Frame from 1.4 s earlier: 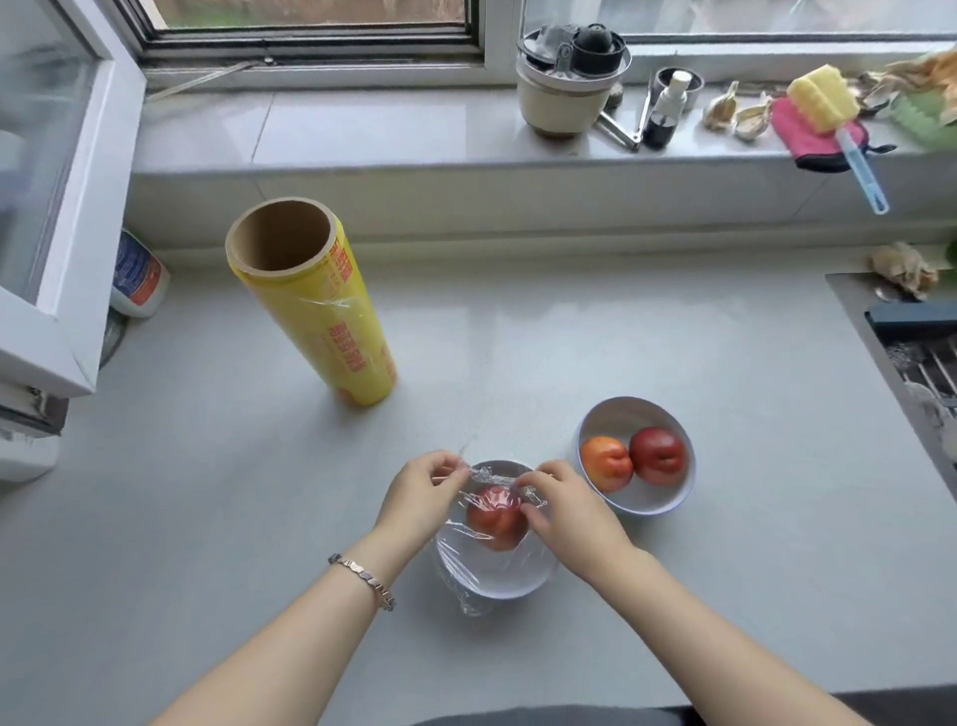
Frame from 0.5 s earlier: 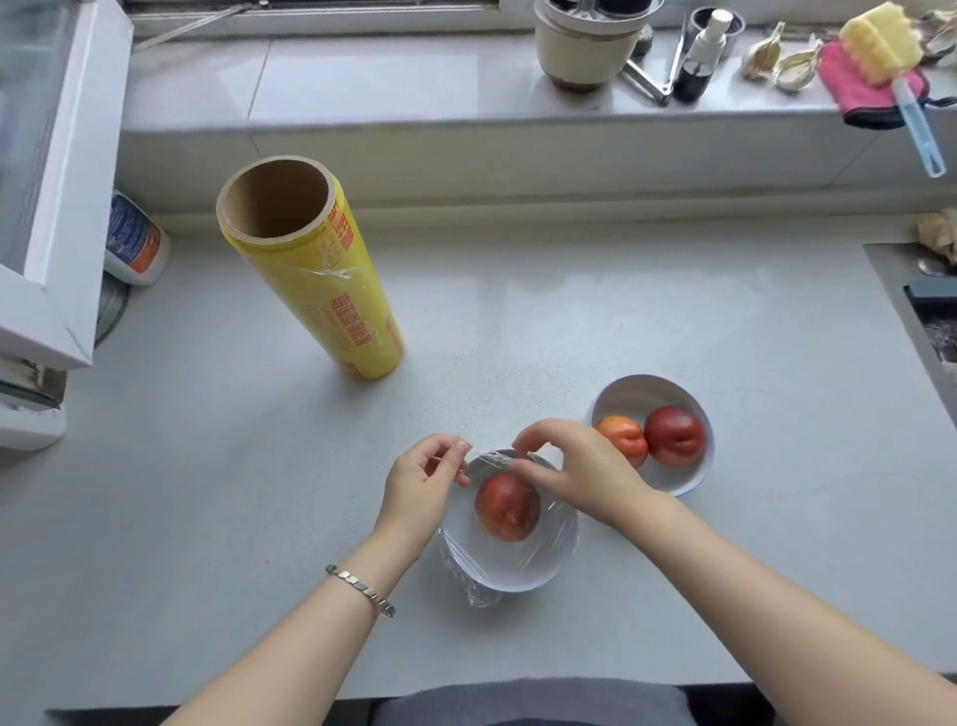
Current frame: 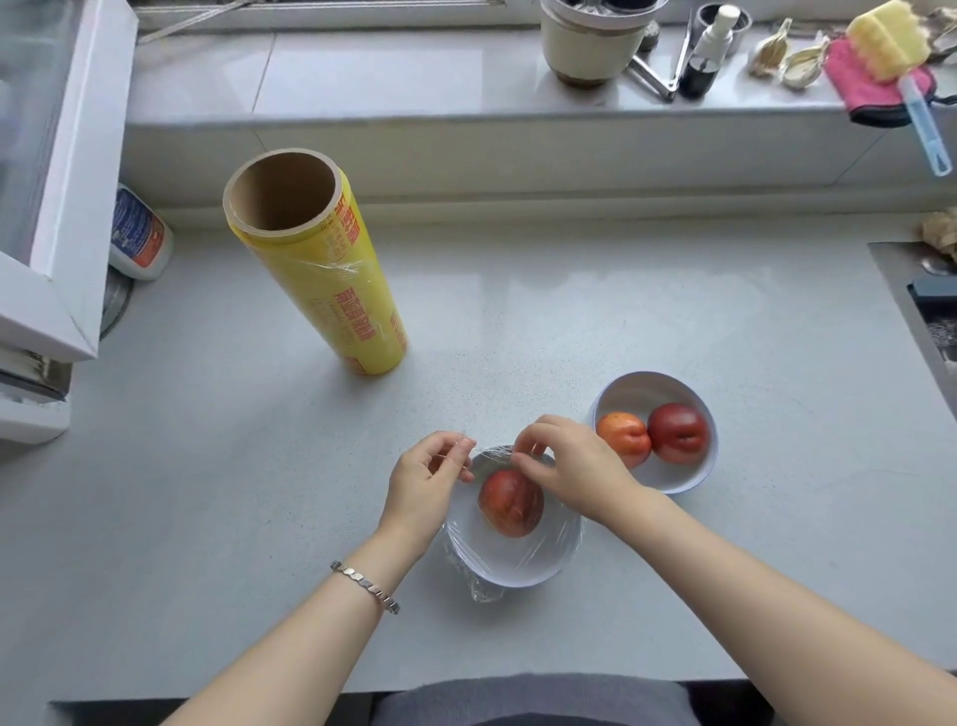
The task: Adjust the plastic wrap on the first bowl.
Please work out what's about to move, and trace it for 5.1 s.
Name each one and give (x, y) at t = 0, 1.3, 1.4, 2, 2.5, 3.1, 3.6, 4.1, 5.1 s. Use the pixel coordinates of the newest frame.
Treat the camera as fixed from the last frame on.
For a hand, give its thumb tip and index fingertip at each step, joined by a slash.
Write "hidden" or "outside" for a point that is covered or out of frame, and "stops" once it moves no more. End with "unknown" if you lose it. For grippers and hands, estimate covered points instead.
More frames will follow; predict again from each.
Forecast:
white bowl with one nectarine: (513, 518) (513, 518) (513, 518) (513, 518) (513, 518) (488, 527) (491, 528) (481, 526) (470, 530)
clear plastic wrap sheet: (510, 515) (514, 497) (514, 493) (509, 490) (500, 513) (492, 521) (498, 519) (481, 519) (468, 520)
left hand: (469, 440)/(475, 451) (467, 425)/(465, 438) (457, 420)/(457, 431) (425, 422)/(433, 428) (444, 460)/(435, 449) (523, 607)/(503, 456) (527, 594)/(502, 446) (505, 597)/(497, 444) (482, 603)/(499, 459)
right hand: (511, 452)/(514, 453) (505, 425)/(514, 433) (504, 417)/(512, 426) (506, 400)/(513, 412) (495, 433)/(508, 442) (539, 485)/(532, 497) (565, 466)/(556, 485) (537, 506)/(529, 521) (521, 498)/(518, 514)

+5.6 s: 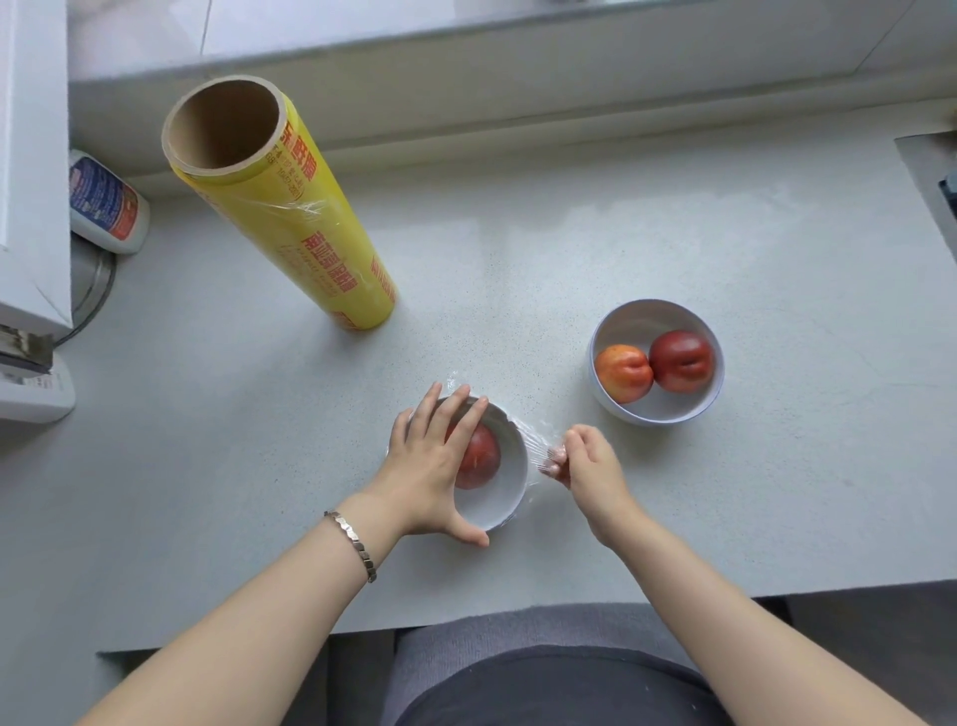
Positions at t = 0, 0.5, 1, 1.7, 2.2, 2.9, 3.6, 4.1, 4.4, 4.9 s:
white bowl with one nectarine: (459, 466) (461, 466) (464, 462) (452, 442) (467, 436) (465, 439) (465, 444) (443, 434) stops
clear plastic wrap sheet: (473, 461) (467, 461) (473, 459) (456, 443) (482, 434) (468, 440) (484, 443) (449, 433) stops
left hand: (490, 535)/(481, 390) (493, 537)/(485, 389) (496, 534)/(478, 385) (502, 504)/(468, 358) (512, 495)/(489, 360) (527, 475)/(436, 363) (484, 519)/(499, 374) (507, 463)/(413, 372) (481, 504)/(424, 374) (486, 500)/(439, 364)
right hand: (566, 432)/(559, 443) (517, 416)/(543, 440) (541, 410)/(564, 446) (506, 407)/(511, 415) (578, 375)/(574, 386) (525, 426)/(522, 444) (571, 400)/(567, 414) (534, 386)/(508, 424) (500, 401)/(498, 421) (510, 389)/(513, 402)

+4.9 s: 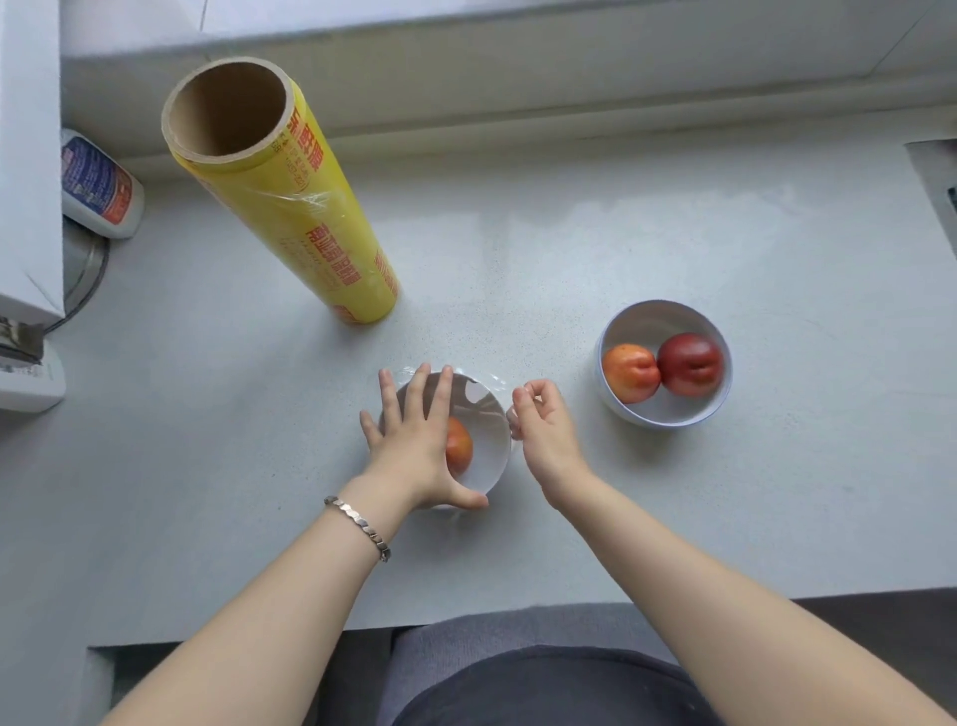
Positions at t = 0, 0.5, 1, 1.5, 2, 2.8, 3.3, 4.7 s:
white bowl with one nectarine: (444, 440) (456, 437) (443, 438) (446, 437) (455, 436) (495, 475) (514, 513) (517, 548)
clear plastic wrap sheet: (450, 437) (461, 435) (449, 436) (454, 434) (463, 434) (500, 470) (515, 505) (527, 546)
left hand: (488, 501)/(442, 362) (506, 493)/(443, 360) (495, 508)/(454, 363) (498, 501)/(454, 359) (507, 494)/(460, 359) (412, 417)/(435, 452) (519, 412)/(502, 446) (541, 592)/(523, 464)
right hand: (515, 389)/(518, 402) (526, 394)/(529, 408) (505, 419)/(505, 438) (529, 398)/(525, 411) (537, 391)/(537, 403) (541, 445)/(541, 412) (542, 456)/(535, 426) (507, 454)/(520, 463)

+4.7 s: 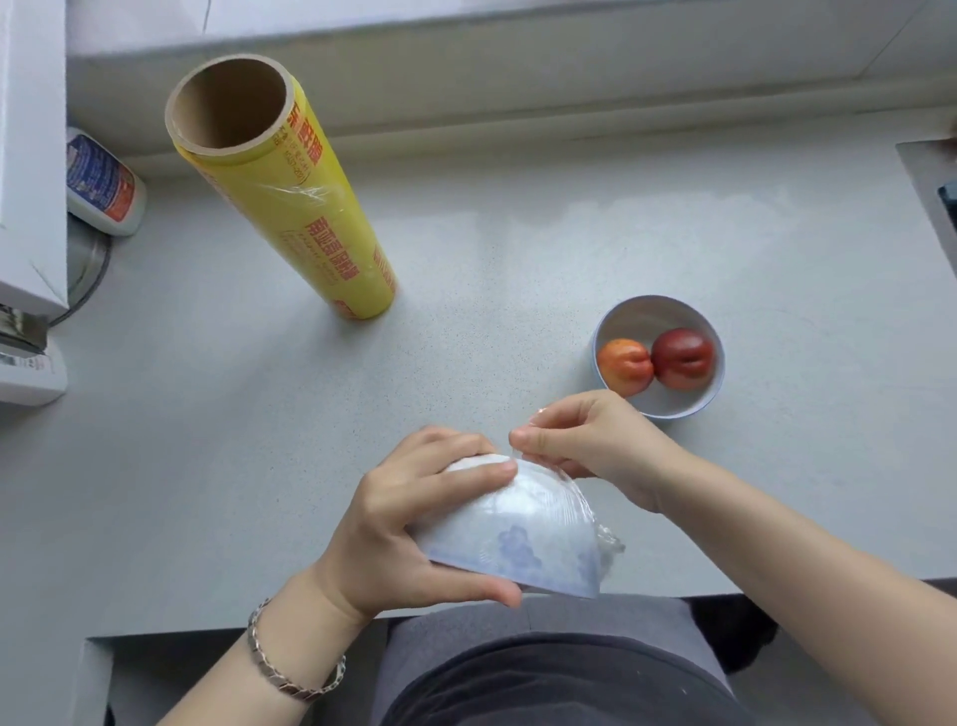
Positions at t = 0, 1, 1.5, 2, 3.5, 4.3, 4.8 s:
white bowl with one nectarine: (508, 528) (494, 515) (525, 517) (514, 501) (499, 533) (534, 521) (534, 530)
clear plastic wrap sheet: (519, 528) (497, 518) (525, 514) (518, 500) (501, 535) (535, 518) (537, 526)
left hand: (531, 569)/(515, 448) (516, 546)/(485, 443) (507, 476)/(513, 426) (513, 479)/(502, 427) (517, 550)/(503, 444) (550, 535)/(541, 431) (535, 500)/(522, 446)
right hand: (501, 441)/(514, 450) (523, 589)/(481, 467) (547, 513)/(512, 459) (573, 425)/(544, 422) (490, 592)/(467, 457) (528, 524)/(517, 476) (554, 440)/(539, 460)

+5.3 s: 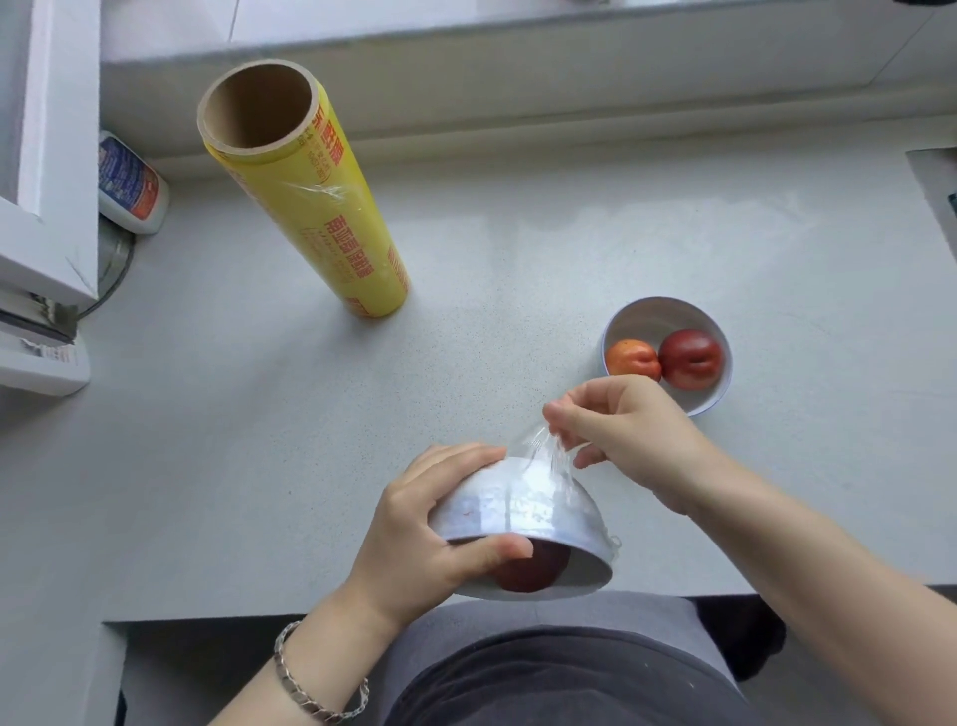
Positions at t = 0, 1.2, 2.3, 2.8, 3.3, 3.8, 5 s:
white bowl with one nectarine: (520, 528) (500, 531) (532, 518) (507, 510) (503, 531) (504, 533) (508, 517)
clear plastic wrap sheet: (528, 515) (501, 531) (532, 516) (513, 508) (509, 527) (507, 529) (511, 514)
left hand: (533, 531)/(508, 441) (507, 533)/(487, 450) (528, 474)/(533, 440) (503, 468)/(493, 433) (515, 500)/(501, 458) (524, 496)/(505, 459) (529, 504)/(504, 439)
right hand: (538, 402)/(544, 426) (510, 571)/(477, 463) (549, 504)/(524, 476) (537, 444)/(549, 459) (538, 454)/(556, 482) (508, 455)/(527, 479) (562, 397)/(537, 391)

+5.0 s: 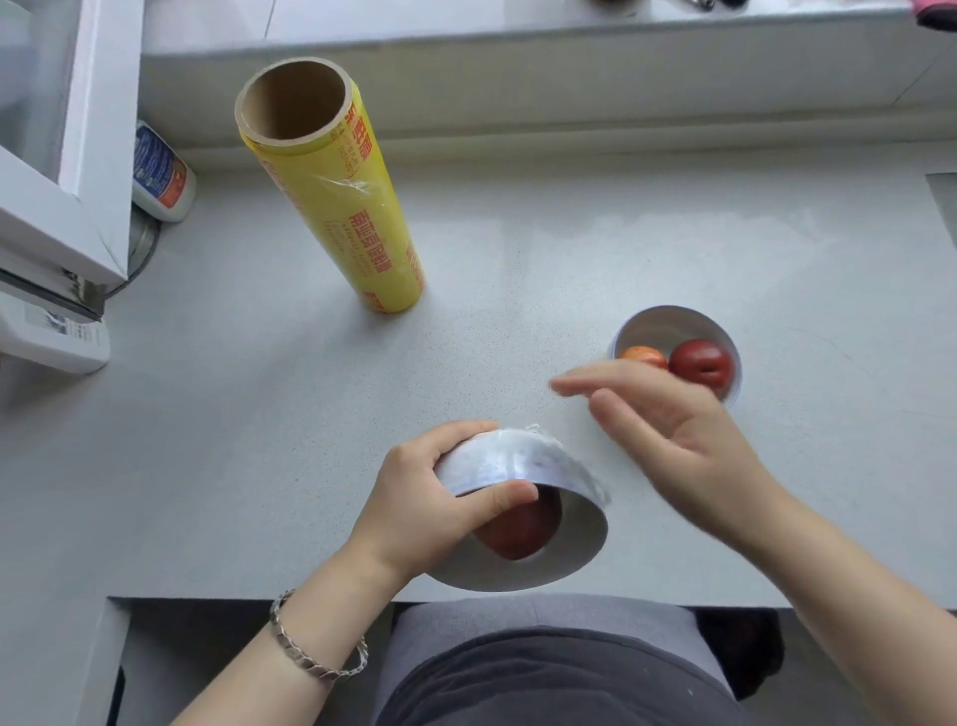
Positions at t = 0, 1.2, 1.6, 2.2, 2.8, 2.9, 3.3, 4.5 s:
white bowl with one nectarine: (516, 509) (540, 503) (521, 520) (533, 537) (539, 530) (533, 527) (533, 528) (534, 519)
clear plastic wrap sheet: (519, 506) (548, 499) (533, 510) (542, 532) (544, 525) (541, 523) (533, 528) (542, 514)
left hand: (538, 496)/(515, 433) (525, 441)/(526, 414) (534, 489)/(527, 438) (553, 511)/(541, 451) (555, 522)/(535, 441) (538, 511)/(524, 438) (552, 506)/(519, 417) (543, 486)/(534, 437)
right hand: (576, 393)/(550, 386) (561, 402)/(553, 422) (564, 415)/(573, 439) (536, 430)/(544, 459) (534, 433)/(553, 445) (570, 410)/(578, 408) (523, 465)/(482, 432) (548, 399)/(556, 426)

